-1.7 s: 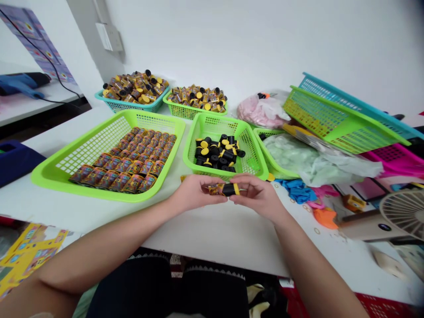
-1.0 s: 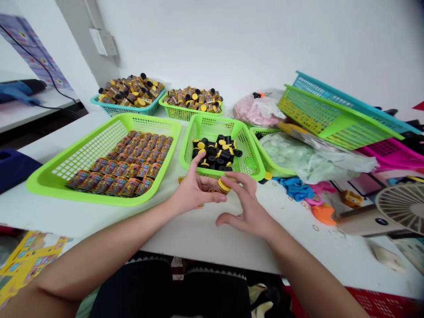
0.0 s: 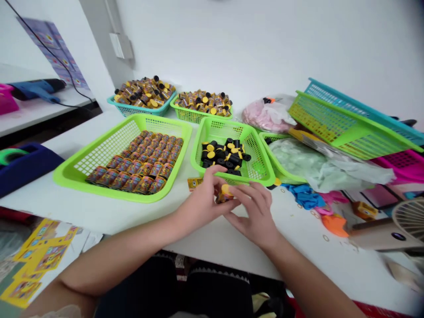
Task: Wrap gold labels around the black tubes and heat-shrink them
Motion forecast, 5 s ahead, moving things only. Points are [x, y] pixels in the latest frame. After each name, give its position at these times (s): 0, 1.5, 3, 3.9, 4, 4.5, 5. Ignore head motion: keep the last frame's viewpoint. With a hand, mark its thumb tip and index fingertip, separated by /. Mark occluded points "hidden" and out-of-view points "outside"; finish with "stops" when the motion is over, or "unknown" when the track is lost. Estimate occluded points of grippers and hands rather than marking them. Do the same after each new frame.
black tube with yellow cap: hidden [258, 176] [249, 191] [239, 209] [240, 211] [230, 194] [223, 202]
gold label sleeve: hidden [203, 200] [234, 191] [228, 208] [228, 209] [227, 198] [220, 206]
left hand: [238, 204]/[229, 174] [203, 213]/[223, 208] [236, 190]/[236, 195] [237, 224]/[244, 181] [238, 225]/[243, 181] [243, 210]/[228, 168] [240, 217]/[235, 179]
right hand: [227, 205]/[232, 187] [256, 182]/[258, 168] [247, 196]/[248, 184] [245, 218]/[241, 200] [248, 215]/[238, 200] [227, 208]/[230, 189] [223, 212]/[223, 200]

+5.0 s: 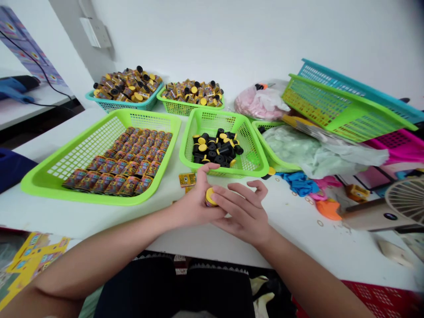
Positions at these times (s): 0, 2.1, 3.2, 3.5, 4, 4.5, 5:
gold label sleeve: hidden [180, 208] [180, 239] [203, 232] [203, 221] [204, 223] [219, 185]
left hand: [230, 211]/[224, 172] [152, 154]/[150, 153] [171, 269]/[187, 247] [198, 234]/[202, 243] [204, 256]/[208, 223] [191, 241]/[209, 232] [231, 191]/[228, 186]

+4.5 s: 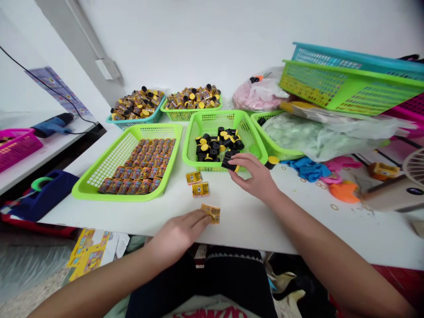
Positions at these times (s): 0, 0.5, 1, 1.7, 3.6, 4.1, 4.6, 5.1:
black tube with yellow cap: [231, 163] [238, 162] [239, 166] [230, 179] hidden hidden hidden hidden
gold label sleeve: [210, 214] [221, 179] [221, 185] [222, 182] hidden hidden hidden hidden
black tube with yellow cap: hidden hidden hidden hidden hidden hidden [222, 153] [236, 159]
gold label sleeve: hidden [209, 214] [209, 214] [209, 214] [209, 214] [214, 216] [205, 236] [207, 172]
left hand: [197, 228]/[212, 220] [229, 182]/[227, 178] [227, 185]/[222, 188] [225, 186]/[229, 178] [153, 155]/[150, 154] [202, 216]/[210, 200] [204, 256]/[214, 245] [218, 172]/[215, 167]
right hand: [232, 170]/[228, 164] [237, 169]/[239, 154] [244, 170]/[241, 158] [232, 186]/[228, 172] unknown

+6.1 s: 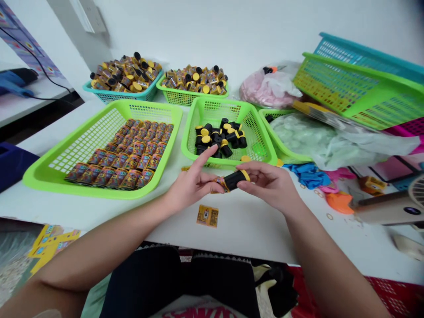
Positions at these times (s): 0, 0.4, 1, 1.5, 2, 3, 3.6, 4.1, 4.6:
black tube with yellow cap: [236, 179] [229, 182] [222, 178] [218, 185] [222, 186] hidden hidden hidden hidden
gold label sleeve: [221, 184] [211, 184] [217, 181] [216, 189] [219, 190] hidden hidden hidden hidden
black tube with yellow cap: hidden hidden hidden hidden hidden hidden [252, 151] [243, 156] [243, 156]
gold label sleeve: [207, 216] [207, 216] [207, 216] [207, 216] [207, 216] [207, 216] [209, 219] [223, 188] [224, 201]
left hand: [224, 189]/[215, 146] [227, 195]/[214, 147] [227, 190]/[220, 157] [235, 198]/[223, 170] [235, 206]/[217, 166] [132, 139]/[127, 137] [210, 249]/[210, 219] [219, 197]/[213, 200] [220, 198]/[222, 198]
right hand: [237, 184]/[236, 170] [229, 190]/[232, 175] [226, 184]/[228, 174] [216, 198]/[215, 178] [220, 202]/[225, 190] [229, 155]/[232, 151] [251, 159]/[255, 145] [247, 166]/[250, 149] [245, 167]/[247, 150]

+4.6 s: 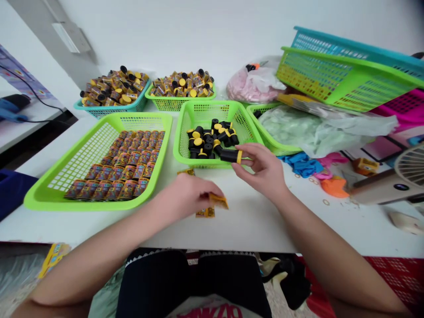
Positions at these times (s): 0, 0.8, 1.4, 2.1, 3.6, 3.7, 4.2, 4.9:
black tube with yellow cap: [231, 155] [225, 173] [223, 180] [214, 182] [203, 196] [170, 185] hidden hidden
gold label sleeve: [218, 201] [213, 182] [204, 184] [205, 185] [202, 201] [169, 191] hidden hidden
black tube with yellow cap: hidden hidden hidden hidden hidden hidden [223, 141] [247, 147]
gold label sleeve: [205, 211] [205, 211] [205, 211] [205, 211] [205, 211] [205, 211] [205, 211] [203, 243]
left hand: [214, 199]/[216, 198] [210, 180]/[221, 168] [219, 190]/[214, 159] [219, 196]/[216, 156] [211, 212]/[212, 174] [181, 193]/[179, 173] [121, 154]/[115, 153] [203, 265]/[217, 243]
right hand: [234, 166]/[234, 149] [230, 178]/[225, 167] [226, 186]/[222, 175] [217, 191]/[213, 177] [213, 208]/[213, 182] [216, 161]/[212, 149] [222, 149]/[219, 144] [246, 153]/[253, 151]

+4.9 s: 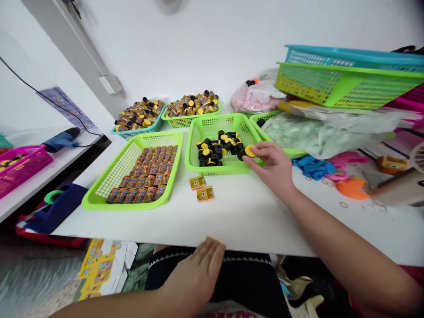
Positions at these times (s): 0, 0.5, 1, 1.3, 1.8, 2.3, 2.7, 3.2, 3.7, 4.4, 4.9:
black tube with yellow cap: [247, 153] [239, 162] [231, 174] [229, 175] [226, 190] [219, 182] [189, 186] hidden hidden hidden hidden
gold label sleeve: [213, 241] [222, 179] [220, 184] [219, 182] [222, 195] [217, 185] [184, 189] hidden hidden hidden hidden
black tube with yellow cap: hidden hidden hidden hidden hidden hidden hidden hidden [235, 153] [239, 167] [237, 168]
gold label sleeve: hidden hidden hidden hidden hidden hidden hidden [204, 194] [204, 194] [217, 225] [224, 186]
left hand: [215, 263]/[227, 242] [226, 176]/[224, 174] [216, 184]/[207, 158] [223, 188]/[206, 154] [223, 197]/[211, 156] [225, 192]/[203, 155] [195, 192]/[194, 178] [132, 163]/[130, 163] [168, 180]/[179, 174] [208, 220]/[227, 210] [226, 192]/[220, 162]
right hand: [246, 159]/[252, 157] [242, 165]/[252, 164] [236, 171]/[244, 173] [231, 180]/[245, 180] [234, 190]/[226, 183] [220, 196]/[216, 181] [214, 188]/[211, 167] [220, 167]/[215, 162] [228, 153]/[230, 151] [238, 170]/[238, 162] [239, 170]/[238, 159]

